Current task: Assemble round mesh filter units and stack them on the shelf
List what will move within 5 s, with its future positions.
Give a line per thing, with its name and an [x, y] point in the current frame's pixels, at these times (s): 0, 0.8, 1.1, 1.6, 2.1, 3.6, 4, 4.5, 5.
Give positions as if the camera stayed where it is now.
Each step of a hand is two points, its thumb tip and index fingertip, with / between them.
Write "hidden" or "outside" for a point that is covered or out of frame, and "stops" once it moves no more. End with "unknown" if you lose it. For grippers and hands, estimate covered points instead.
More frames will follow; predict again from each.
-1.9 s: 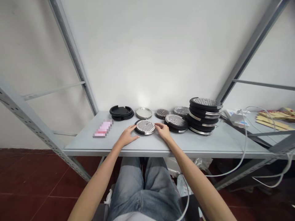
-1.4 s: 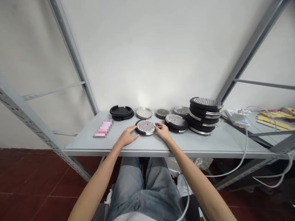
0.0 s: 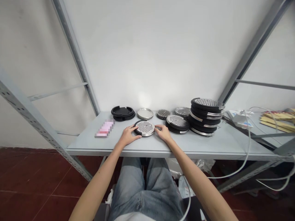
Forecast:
round mesh filter unit with black rim: [144, 128] [144, 128] [145, 128] [146, 128] [147, 128] [146, 127] [143, 128] [149, 122] [176, 113]
left hand: [141, 136]/[138, 126] [141, 137]/[138, 127] [141, 137]/[138, 127] [141, 137]/[140, 128] [140, 133]/[142, 130] [139, 132]/[140, 123] stops
right hand: [155, 128]/[153, 127] [155, 128]/[154, 126] [155, 128]/[154, 126] [154, 127]/[154, 125] [146, 138]/[146, 128] [153, 130]/[150, 126] [149, 134]/[146, 128] [158, 129]/[154, 122] [179, 119]/[175, 113]

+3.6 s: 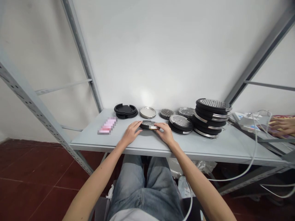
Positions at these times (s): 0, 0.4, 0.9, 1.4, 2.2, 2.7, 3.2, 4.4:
round mesh filter unit with black rim: [149, 125] [146, 127] [153, 121] [180, 113] [178, 117] [182, 120] stops
left hand: [141, 130]/[143, 122] [139, 130]/[143, 125] [141, 129]/[139, 120] [139, 131]/[141, 126] [138, 129]/[140, 131] [138, 129]/[140, 130] [138, 129]/[139, 132] [140, 130]/[141, 127]
right hand: [156, 129]/[153, 125] [152, 133]/[149, 127] [161, 128]/[158, 121] [183, 119]/[179, 113] [179, 124]/[173, 119] [183, 124]/[178, 120] [181, 124]/[179, 119] [153, 125]/[150, 123]

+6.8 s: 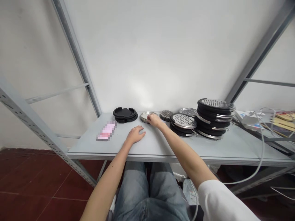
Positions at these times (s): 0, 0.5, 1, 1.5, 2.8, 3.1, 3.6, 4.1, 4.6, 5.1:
shallow silver metal dish: [148, 116] [146, 117] [149, 132] [149, 133] [149, 131] stops
perforated metal mesh disc: [166, 114] [166, 114] [166, 114] [166, 114] [166, 114] [166, 114] [166, 114] [166, 114] [165, 113] [149, 114]
left hand: [145, 132]/[144, 128] [138, 125]/[136, 119] [143, 129]/[144, 127] [146, 132]/[145, 132] [148, 139]/[146, 131] [148, 137]/[145, 128] [147, 135]/[146, 132] [147, 133]/[146, 132] [146, 132]/[146, 133] [142, 128]/[144, 128]
right hand: [148, 120]/[147, 120] [150, 124]/[150, 124] [152, 139]/[153, 139] [153, 130]/[151, 127] [160, 123]/[161, 119] [160, 123]/[161, 119] [161, 123]/[162, 118] [159, 122]/[162, 118] [160, 117]/[161, 112] [150, 123]/[149, 115]

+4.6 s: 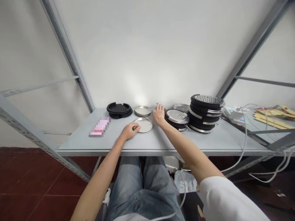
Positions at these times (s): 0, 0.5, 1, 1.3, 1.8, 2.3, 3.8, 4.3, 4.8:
shallow silver metal dish: [143, 125] [142, 126] [142, 127] [142, 127] [145, 128] [146, 130] [145, 131] stops
perforated metal mesh disc: [159, 109] [143, 110] [142, 125] [143, 125] [146, 126] [147, 128] [145, 129] stops
left hand: [140, 127]/[141, 129] [137, 123]/[138, 123] [134, 124]/[134, 123] [135, 125]/[135, 125] [136, 127]/[138, 126] [136, 128]/[139, 128] [137, 127]/[137, 127] [135, 127]/[135, 127] [134, 127]/[135, 127]
right hand: [155, 112]/[156, 108] [144, 118]/[144, 111] [149, 131]/[146, 126] [152, 129]/[148, 126] [153, 125]/[151, 127] [156, 124]/[156, 121] [155, 127]/[150, 128] [154, 129]/[150, 127] [152, 128]/[150, 127]

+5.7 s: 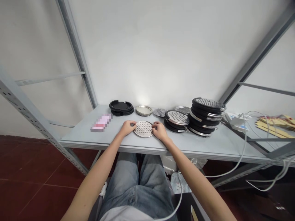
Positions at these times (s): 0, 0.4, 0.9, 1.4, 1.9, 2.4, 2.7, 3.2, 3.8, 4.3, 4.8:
left hand: [136, 126]/[137, 125] [137, 127]/[138, 126] [137, 126]/[138, 128] [139, 125]/[140, 125] [142, 128]/[140, 125] [141, 126]/[140, 124] [143, 139]/[142, 124] [143, 138]/[142, 124] [144, 137]/[142, 124] stops
right hand: [154, 128]/[151, 128] [154, 127]/[152, 128] [153, 128]/[149, 126] [158, 126]/[152, 126] [154, 126]/[150, 125] [155, 126]/[150, 126] [152, 125]/[150, 124] [151, 123]/[147, 120] [151, 124]/[147, 122] [151, 123]/[147, 123] [148, 123]/[147, 122]

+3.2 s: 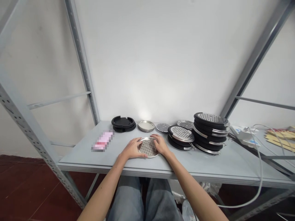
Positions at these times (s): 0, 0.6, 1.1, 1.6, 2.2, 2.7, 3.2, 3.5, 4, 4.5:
shallow silver metal dish: [148, 147] [148, 146] [148, 146] [148, 146] [148, 146] [148, 146] [148, 146] [148, 146] [149, 147] [148, 141]
perforated metal mesh disc: [148, 147] [148, 146] [148, 146] [147, 146] [147, 146] [148, 146] [148, 146] [148, 146] [148, 146] [148, 141]
left hand: [147, 158]/[144, 142] [147, 157]/[144, 141] [147, 155]/[144, 141] [147, 154]/[144, 141] [147, 154]/[144, 141] [147, 155]/[144, 141] [148, 154]/[144, 141] [147, 154]/[144, 141] [147, 154]/[145, 141] [141, 143]/[140, 139]

